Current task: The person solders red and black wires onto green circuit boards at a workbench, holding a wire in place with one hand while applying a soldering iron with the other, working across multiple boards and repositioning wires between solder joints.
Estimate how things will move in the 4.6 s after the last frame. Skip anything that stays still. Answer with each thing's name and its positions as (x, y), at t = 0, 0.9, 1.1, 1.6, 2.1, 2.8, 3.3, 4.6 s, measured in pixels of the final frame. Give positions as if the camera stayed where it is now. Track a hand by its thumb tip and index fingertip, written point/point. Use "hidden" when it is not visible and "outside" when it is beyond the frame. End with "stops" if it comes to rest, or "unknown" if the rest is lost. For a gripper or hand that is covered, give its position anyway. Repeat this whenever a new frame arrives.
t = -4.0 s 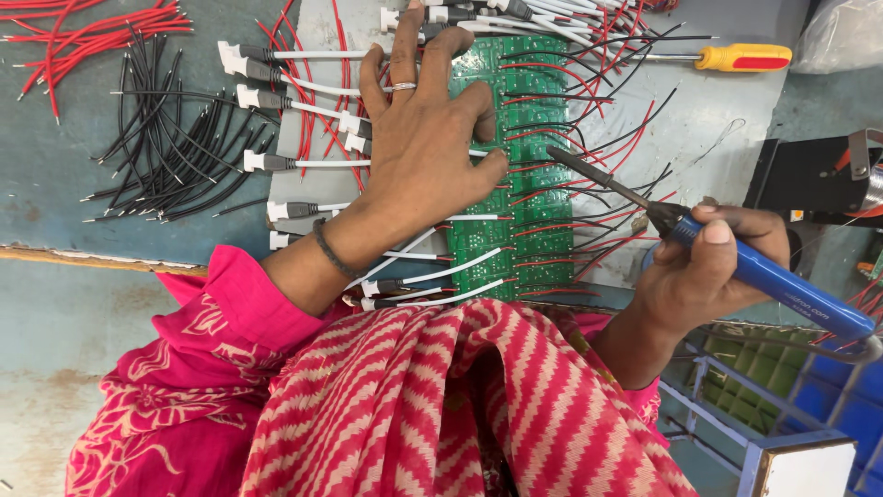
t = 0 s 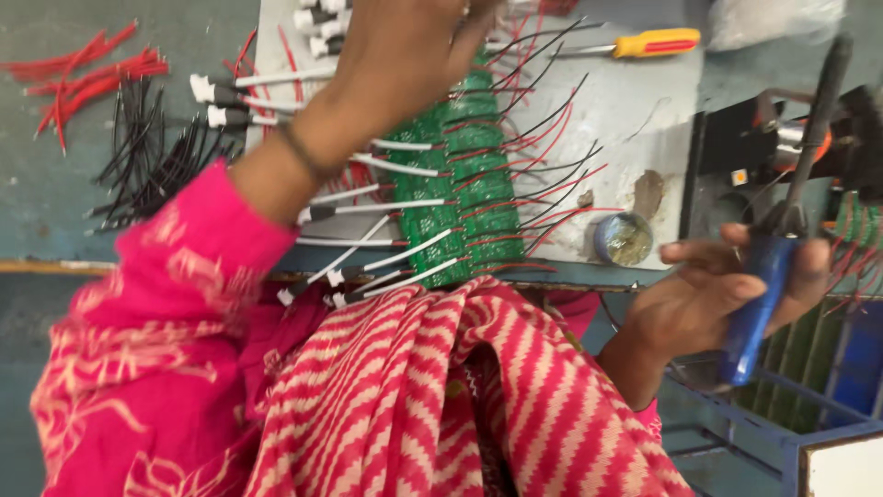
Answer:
blue soldering iron: (782, 235) (654, 210) (657, 207) (640, 239) (684, 270) (680, 267) (671, 262) (674, 259)
white cable with connector: hidden (500, 201) (515, 201) (511, 220) (496, 231) (527, 237) (513, 239) (516, 237)
small round flux tin: (622, 239) (622, 239) (622, 239) (622, 239) (622, 239) (619, 256) (607, 258) (599, 261)
left hand: (485, 19)/(479, 12) (514, 205)/(513, 192) (521, 208)/(519, 198) (515, 227)/(513, 215) (498, 239)/(495, 229) (571, 259)/(567, 251) (561, 264)/(552, 256) (565, 268)/(553, 262)
right hand: (750, 290)/(803, 253) (559, 243)/(636, 238) (559, 244)/(638, 240) (546, 273)/(619, 273) (584, 268)/(677, 259) (554, 284)/(658, 284) (548, 291)/(649, 281) (549, 293)/(651, 281)

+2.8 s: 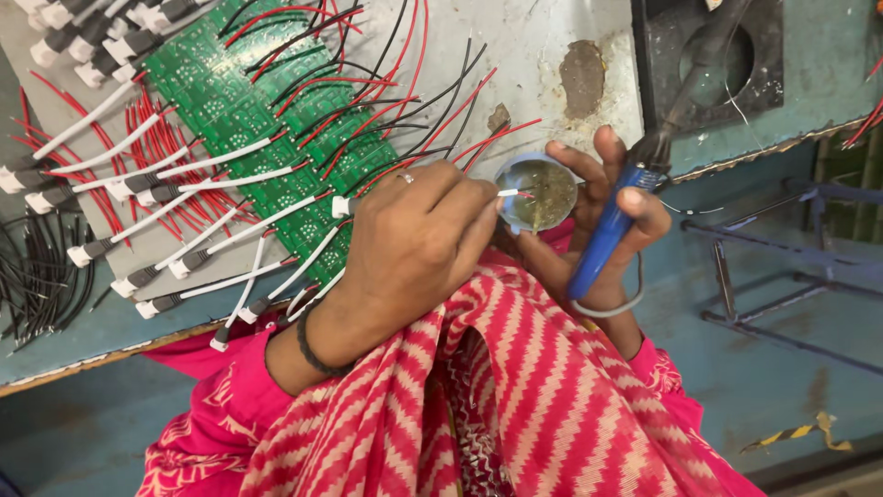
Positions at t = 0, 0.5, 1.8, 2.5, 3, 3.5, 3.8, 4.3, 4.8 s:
blue soldering iron: (646, 163) (629, 163) (630, 158) (653, 149) (688, 85) (612, 32) (498, 14) (617, 36) (822, 97)
white cable with connector: (430, 200) (419, 207) (424, 202) (418, 208) (131, 131) (172, 108) (201, 136) (213, 139) (178, 143)
small round flux tin: (535, 193) (521, 201) (522, 202) (543, 181) (560, 124) stops
left hand: (494, 206)/(484, 200) (486, 215)/(471, 210) (494, 217)/(477, 215) (475, 215)/(464, 203) (184, 117)/(159, 109) (253, 98)/(238, 88) (275, 120)/(262, 109) (289, 126)/(274, 123) (268, 129)/(260, 121)
right hand: (508, 227)/(613, 199) (501, 238)/(597, 202) (502, 241)/(600, 201) (527, 214)/(630, 179) (560, 167)/(659, 111) (516, 125)/(594, 82) (460, 115)/(508, 56) (605, 134)/(698, 45) outside/(878, 77)

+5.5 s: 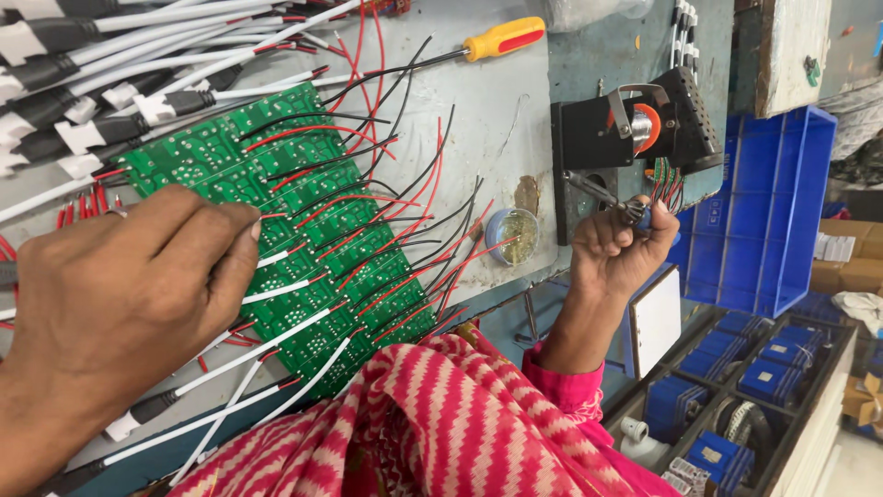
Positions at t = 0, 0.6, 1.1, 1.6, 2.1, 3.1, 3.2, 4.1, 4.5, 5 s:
blue soldering iron: (632, 214) (639, 234) (528, 222) (513, 216) (507, 215) (513, 216) (516, 212) (486, 224) (497, 211) (514, 217)
white cable with connector: (124, 248) (151, 230) (180, 222) (178, 223) (181, 220) stops
left hand: (245, 236)/(231, 224) (268, 224)/(248, 228) (267, 225)/(260, 223) (268, 222)/(258, 220) (270, 224)/(262, 219) (273, 219)/(266, 214) stops
right hand: (662, 207)/(644, 207) (682, 236)/(677, 225) (564, 219)/(552, 202) (541, 204)/(536, 195) (534, 206)/(534, 196) (545, 211)/(537, 206) (540, 206)/(550, 195) (509, 224)/(508, 209) (525, 200)/(529, 191) (541, 208)/(544, 203)

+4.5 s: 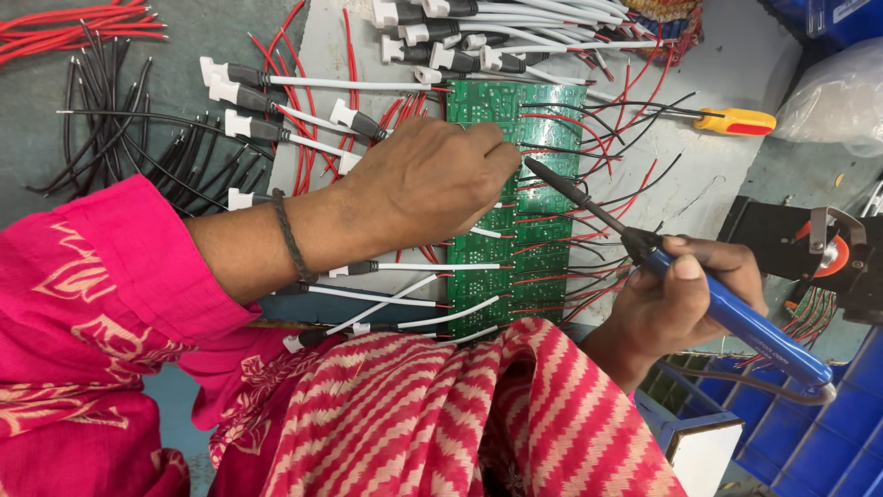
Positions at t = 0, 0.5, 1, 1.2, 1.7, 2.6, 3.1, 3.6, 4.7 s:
blue soldering iron: (662, 260) (679, 271) (777, 323) (732, 321) (728, 316) (745, 326) (733, 314) (732, 313) (780, 337)
white cable with connector: (428, 144) (428, 142) (399, 144) stops
left hand: (486, 178)/(482, 171) (486, 176)/(482, 169) (480, 182)/(465, 176) (474, 182)/(461, 174) stops
right hand: (702, 260)/(701, 257) (718, 273)/(714, 273) (815, 330)/(801, 322) (754, 327)/(748, 323) (749, 319)/(743, 312) (770, 332)/(763, 329) (756, 320)/(751, 315) (756, 319)/(749, 312) (824, 358)/(804, 341)

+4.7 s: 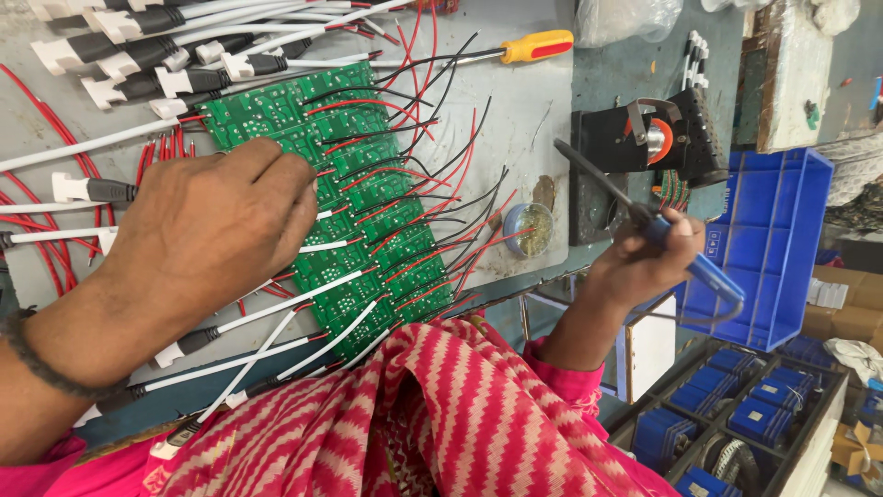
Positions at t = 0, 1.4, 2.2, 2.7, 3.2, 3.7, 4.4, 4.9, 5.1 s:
blue soldering iron: (651, 224) (518, 199) (528, 196) (522, 200) (500, 226) (517, 211) (540, 206) (543, 204) (549, 201)
white cable with connector: (189, 184) (246, 175) (247, 174) (243, 176) (241, 176) (242, 176) (244, 175) (241, 174) (236, 174)
left hand: (306, 195)/(286, 189) (328, 190)/(325, 174) (328, 190)/(323, 174) (325, 190)/(321, 174) (326, 186)/(321, 173) (326, 188)/(318, 174) stops
right hand: (686, 228)/(668, 219) (549, 189)/(539, 186) (564, 191)/(552, 186) (552, 195)/(546, 190) (527, 227)/(526, 210) (547, 206)/(550, 200) (575, 202)/(574, 198) (575, 199)/(572, 193) (586, 201)/(577, 191)

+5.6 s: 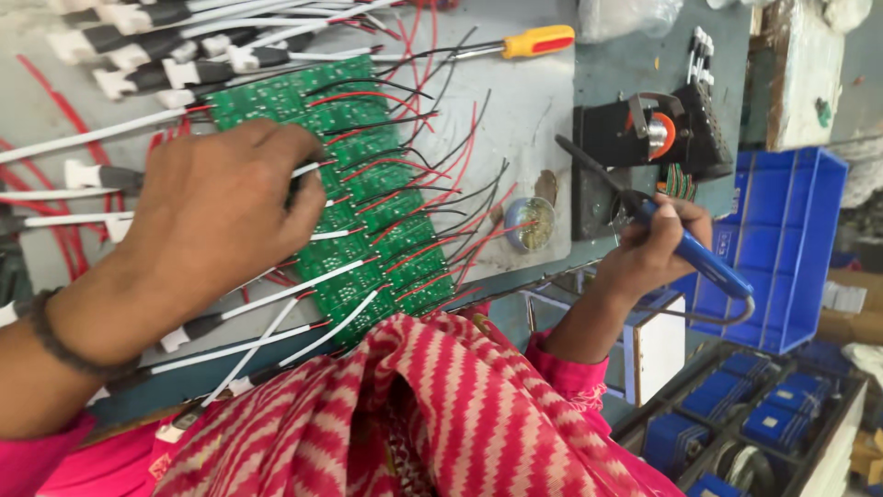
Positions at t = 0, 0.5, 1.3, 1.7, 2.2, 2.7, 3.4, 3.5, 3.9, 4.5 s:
blue soldering iron: (648, 213) (619, 209) (657, 213) (634, 208) (513, 208) (491, 207) (497, 207) (497, 208) (495, 204) (483, 200)
white cable with connector: (207, 177) (189, 177) (187, 165) (214, 165) (234, 160) stops
left hand: (313, 173)/(303, 157) (313, 166)/(282, 153) (308, 162)/(281, 155) (316, 155)/(287, 145) (322, 145)/(300, 130) (328, 147)/(299, 131) stops
right hand: (671, 211)/(663, 204) (640, 206)/(631, 204) (690, 212)/(673, 201) (669, 202)/(648, 198) (543, 205)/(532, 194) (513, 204)/(505, 193) (523, 204)/(512, 193) (523, 202)/(512, 193) (521, 199)/(512, 188) (507, 195)/(499, 187)

